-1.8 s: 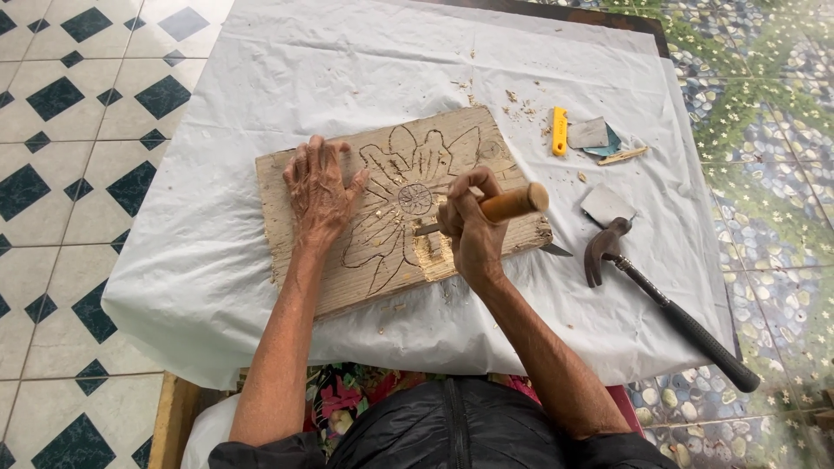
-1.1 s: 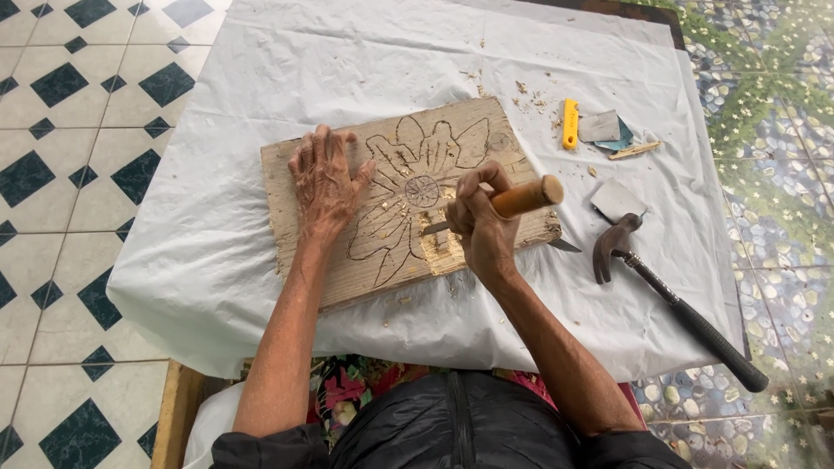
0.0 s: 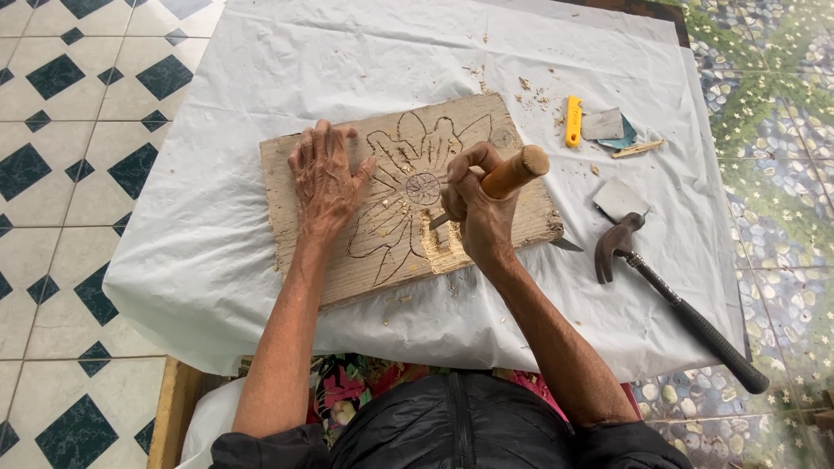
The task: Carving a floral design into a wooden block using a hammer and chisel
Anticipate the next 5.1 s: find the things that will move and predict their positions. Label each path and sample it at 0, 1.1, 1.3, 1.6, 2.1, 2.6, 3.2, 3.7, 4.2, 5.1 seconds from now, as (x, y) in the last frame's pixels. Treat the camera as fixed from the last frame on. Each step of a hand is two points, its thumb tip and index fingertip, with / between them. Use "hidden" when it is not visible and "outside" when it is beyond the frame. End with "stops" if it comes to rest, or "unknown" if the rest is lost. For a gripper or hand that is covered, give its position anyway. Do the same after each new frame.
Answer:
wooden-handled chisel: (495, 186) (498, 203) (505, 191) (504, 207) (500, 182) (507, 187) (506, 197) (499, 190) (508, 190) (491, 211)
right hand: (454, 163)/(455, 173) (459, 182)/(459, 189) (467, 167)/(472, 177) (462, 181)/(465, 193) (458, 156)/(463, 166) (466, 163)/(474, 170) (475, 164)/(479, 174) (461, 161)/(469, 173) (470, 157)/(475, 169) (445, 197)/(438, 201)

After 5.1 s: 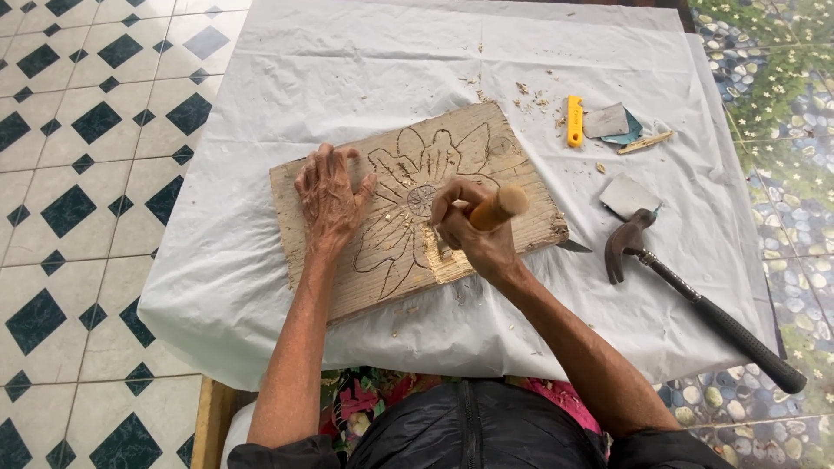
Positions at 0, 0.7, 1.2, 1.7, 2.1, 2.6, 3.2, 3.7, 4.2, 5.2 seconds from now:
wooden-handled chisel: (483, 218) (468, 189) (460, 186) (462, 244) (475, 235) (473, 254) (465, 226) (463, 218) (490, 311) (481, 238)
right hand: (438, 206)/(431, 211) (424, 176)/(427, 151) (419, 178)/(422, 161) (419, 220)/(416, 234) (437, 220)/(433, 239) (433, 230)/(431, 252) (427, 204)/(429, 225) (427, 193)/(428, 217) (445, 291)/(448, 312) (443, 218)/(446, 240)

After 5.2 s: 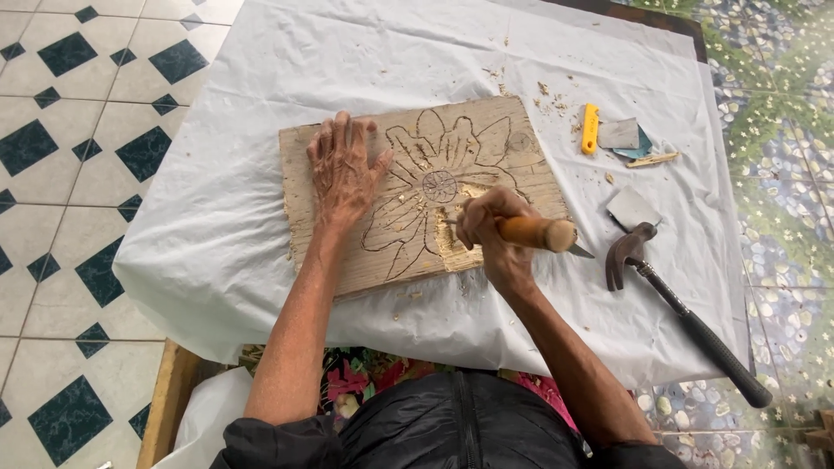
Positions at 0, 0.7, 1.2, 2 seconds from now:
wooden-handled chisel: (509, 229) (516, 235) (488, 295) (527, 252)
right hand: (473, 204)/(473, 227) (480, 210)/(477, 232) (440, 276)/(443, 297) (486, 229)/(488, 252)

